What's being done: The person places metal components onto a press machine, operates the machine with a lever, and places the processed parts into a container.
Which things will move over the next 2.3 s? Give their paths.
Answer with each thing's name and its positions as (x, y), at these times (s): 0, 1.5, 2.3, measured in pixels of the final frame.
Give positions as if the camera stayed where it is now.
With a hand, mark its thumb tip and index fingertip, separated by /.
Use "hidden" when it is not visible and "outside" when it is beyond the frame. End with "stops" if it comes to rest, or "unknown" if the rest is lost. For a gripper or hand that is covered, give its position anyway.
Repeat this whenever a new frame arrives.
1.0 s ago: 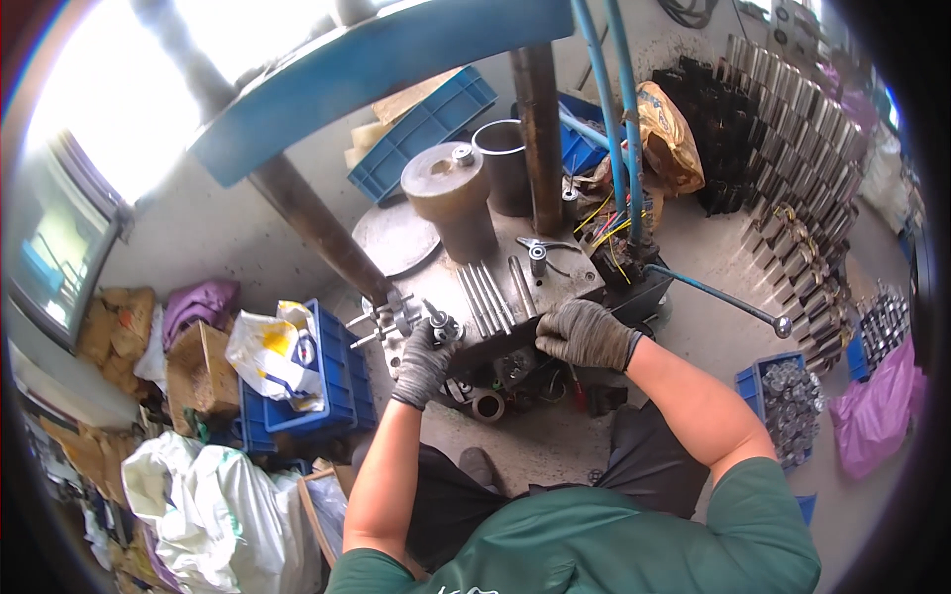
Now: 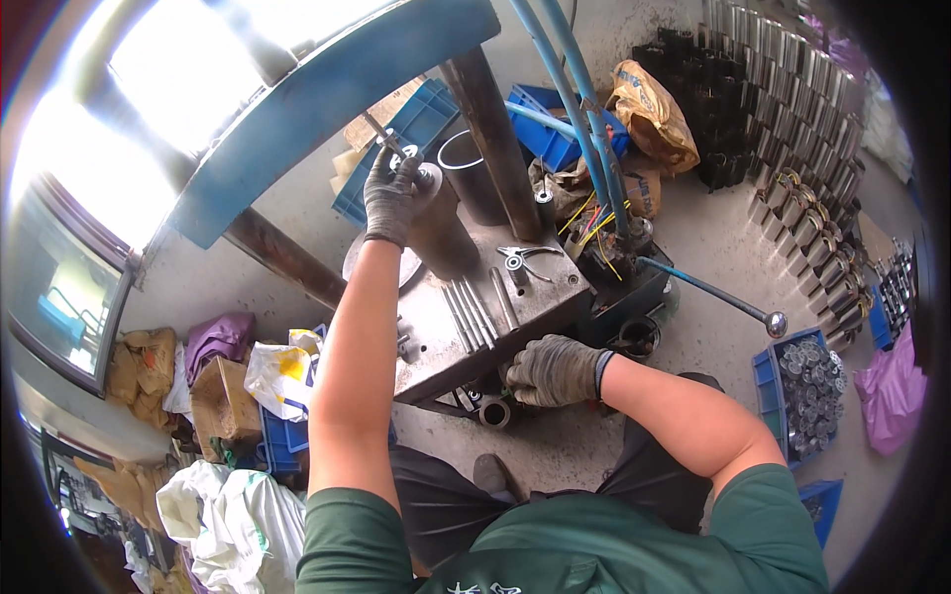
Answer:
blue press lever with ball knob: (713, 291) (690, 296) (692, 299)
right hand: (522, 396)/(527, 381) (726, 360)/(723, 344) (726, 368)/(720, 354)

